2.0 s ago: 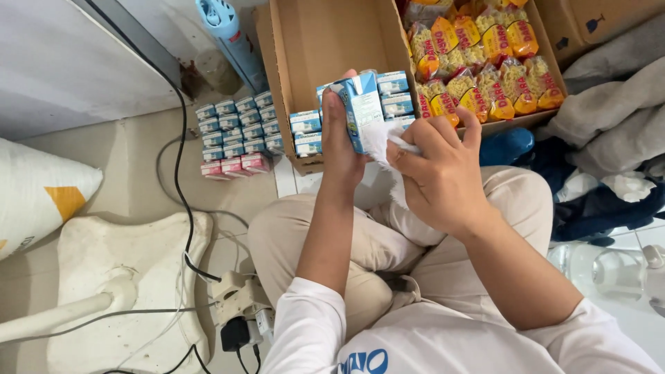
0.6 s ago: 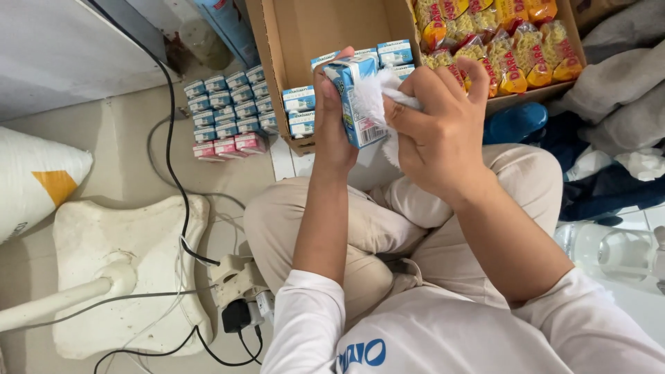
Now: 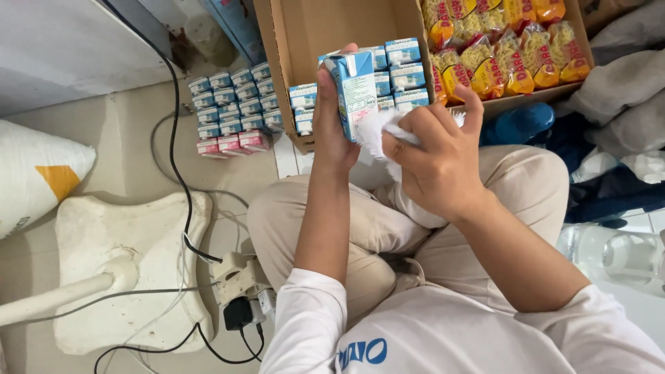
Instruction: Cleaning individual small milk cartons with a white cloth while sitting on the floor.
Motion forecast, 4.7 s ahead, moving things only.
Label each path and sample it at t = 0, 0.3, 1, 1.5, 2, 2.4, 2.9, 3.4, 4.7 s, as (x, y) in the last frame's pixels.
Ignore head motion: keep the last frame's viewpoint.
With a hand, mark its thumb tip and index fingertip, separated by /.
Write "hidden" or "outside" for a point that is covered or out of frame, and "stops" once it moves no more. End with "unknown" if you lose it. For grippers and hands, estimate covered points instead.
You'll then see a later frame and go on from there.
fluffy white cloth: (380, 133) (395, 78) (390, 75) (384, 123) (382, 124) (383, 123) (379, 133) (382, 131) (370, 129)
left hand: (321, 74)/(356, 49) (330, 76)/(358, 52) (325, 77)/(351, 50) (335, 77)/(343, 47) (335, 88)/(331, 49) (348, 87)/(340, 49) (313, 77)/(325, 46) (326, 78)/(340, 47) (330, 91)/(343, 47)
right hand: (412, 138)/(386, 144) (412, 76)/(406, 95) (408, 71)/(401, 94) (407, 147)/(385, 132) (392, 130)/(384, 135) (380, 119)/(411, 138) (398, 138)/(388, 150) (405, 144)/(387, 139) (398, 138)/(373, 134)

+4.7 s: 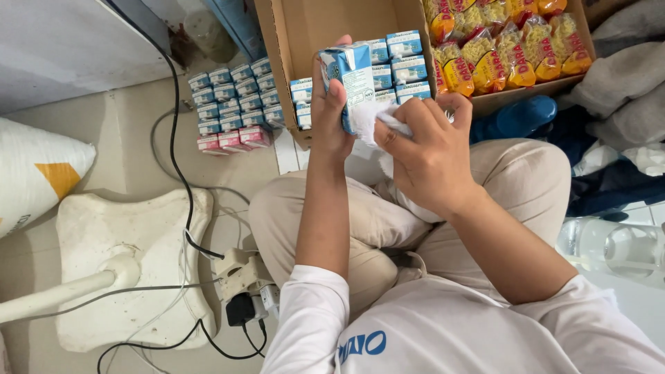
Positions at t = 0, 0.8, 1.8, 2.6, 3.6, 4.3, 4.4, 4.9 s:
blue and white milk carton: (353, 87) (360, 93) (362, 95) (353, 87) (364, 88) (369, 87) (373, 89) (362, 88)
fluffy white cloth: (374, 124) (384, 96) (399, 82) (376, 128) (393, 112) (394, 130) (400, 113) (383, 123)
left hand: (334, 86)/(347, 41) (349, 90)/(354, 47) (344, 97)/(356, 54) (330, 75)/(349, 45) (344, 71)/(354, 47) (349, 71)/(361, 49) (357, 73)/(366, 49) (332, 74)/(354, 46)
right hand: (403, 132)/(377, 129) (414, 102)/(390, 99) (434, 80)/(398, 83) (404, 134)/(380, 130) (417, 120)/(399, 115) (413, 134)/(403, 133) (422, 119)/(408, 119) (411, 135)/(388, 127)

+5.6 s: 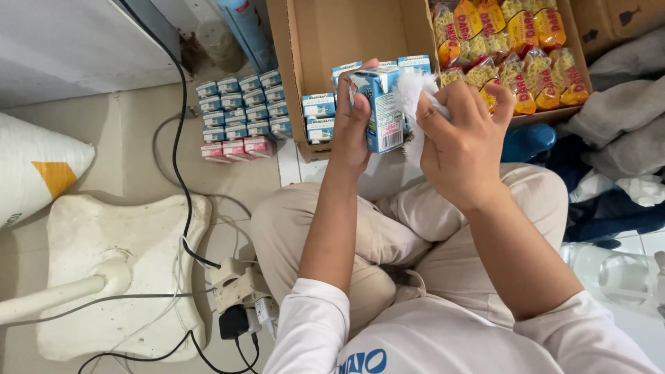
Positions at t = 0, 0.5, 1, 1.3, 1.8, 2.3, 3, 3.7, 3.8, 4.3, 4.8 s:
fluffy white cloth: (415, 98) (410, 109) (410, 110) (419, 102) (410, 105) (427, 104) (423, 103) (419, 108) (416, 107) (417, 110) (426, 95)
left hand: (359, 97)/(374, 65) (363, 99)/(376, 70) (370, 96)/(377, 71) (372, 97)/(378, 69) (368, 93)/(378, 70) (379, 98)/(389, 75) (378, 95)/(387, 74) stops
right hand: (441, 111)/(418, 103) (449, 115)/(417, 111) (444, 118)/(411, 113) (452, 114)/(421, 110) (442, 116)/(411, 113) (458, 123)/(429, 114) (449, 124)/(424, 109) (443, 113)/(421, 114) (441, 119)/(418, 114) (446, 122)/(419, 113) (455, 112)/(425, 97)

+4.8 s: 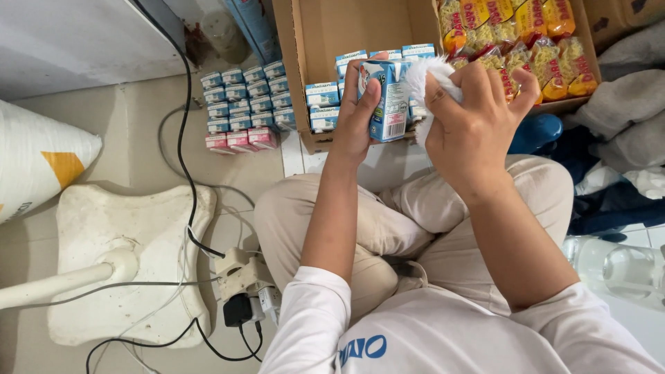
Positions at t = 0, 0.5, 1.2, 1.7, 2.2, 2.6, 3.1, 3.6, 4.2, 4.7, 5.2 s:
blue and white milk carton: (387, 100) (379, 92) (373, 94) (390, 100) (383, 96) (381, 94) (390, 101) (377, 94) (375, 90) (384, 92) (380, 85)
fluffy white cloth: (426, 82) (397, 121) (386, 131) (426, 86) (401, 114) (392, 128) (423, 92) (390, 125) (389, 129) (402, 92) (399, 123)
left hand: (375, 81)/(384, 60) (360, 71)/(370, 52) (355, 75)/(372, 56) (380, 79)/(387, 62) (367, 75)/(379, 59) (363, 72)/(378, 58) (380, 79)/(389, 63) (358, 71)/(380, 53) (352, 74)/(370, 52) (362, 80)/(376, 54) (358, 73)/(372, 47)
right hand: (455, 99)/(424, 84) (427, 133)/(403, 124) (417, 142)/(392, 137) (455, 109)/(430, 93) (425, 127)/(404, 120) (425, 137)/(398, 132) (457, 102)/(424, 92) (423, 133)/(395, 131) (415, 139)/(397, 134) (425, 109)/(405, 93) (427, 136)/(404, 129)

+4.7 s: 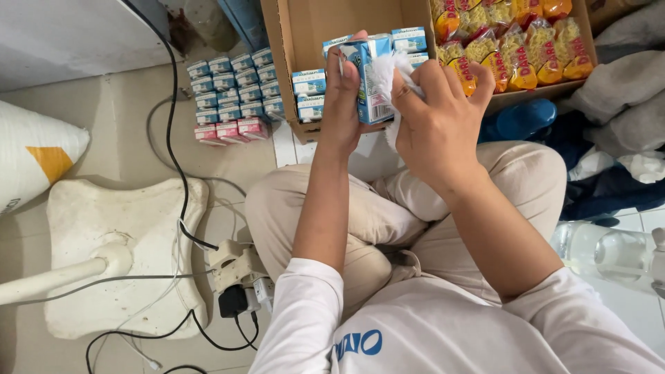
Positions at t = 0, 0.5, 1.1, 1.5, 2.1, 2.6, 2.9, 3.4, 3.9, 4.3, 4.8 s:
blue and white milk carton: (371, 79) (367, 72) (364, 72) (359, 75) (359, 76) (357, 81) (355, 76) (364, 83) (366, 80) (358, 74) (361, 78)
fluffy white cloth: (389, 79) (386, 111) (384, 107) (384, 68) (383, 83) (387, 64) (374, 116) (389, 84) (389, 79) (376, 112) (378, 91)
left hand: (347, 66)/(363, 38) (343, 59)/(358, 31) (338, 56)/(356, 36) (339, 63)/(347, 35) (342, 63)/(351, 38) (337, 65)/(351, 36) (333, 59)/(349, 37) (349, 69)/(355, 39) (351, 64)/(355, 37) (340, 60)/(347, 35) (350, 68)/(356, 36)
right hand: (414, 97)/(393, 79) (416, 125)/(392, 117) (413, 125)/(389, 114) (419, 81)/(393, 78) (412, 97)/(390, 85) (415, 82)/(389, 69) (401, 127)/(379, 117) (416, 106)/(394, 92) (419, 97)/(396, 87) (406, 125)/(381, 113) (402, 111)/(379, 89)

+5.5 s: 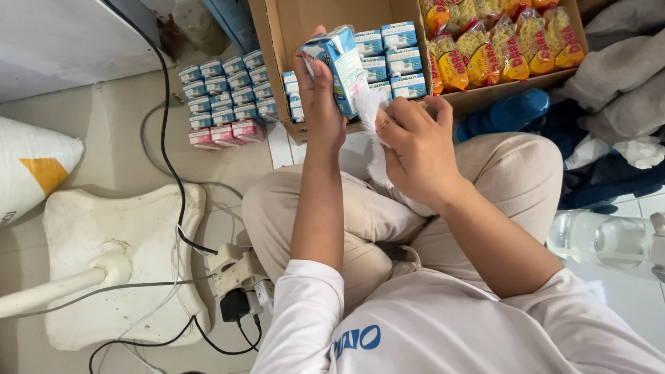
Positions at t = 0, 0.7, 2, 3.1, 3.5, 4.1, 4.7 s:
blue and white milk carton: (342, 73) (349, 72) (364, 80) (349, 77) (364, 77) (355, 66) (348, 78)
fluffy white cloth: (372, 116) (371, 115) (388, 77) (385, 107) (389, 75) (394, 112) (375, 130)
left hand: (316, 64)/(321, 33) (323, 62)/(338, 33) (340, 68)/(350, 35) (334, 71)/(358, 37) (366, 80)/(379, 62) (336, 68)/(358, 43) (336, 79)/(353, 47)
right hand: (399, 137)/(377, 122) (398, 131)/(375, 120) (423, 85)/(389, 82) (381, 138)/(370, 126) (361, 121)/(385, 83) (419, 107)/(408, 112) (403, 127)/(380, 125)

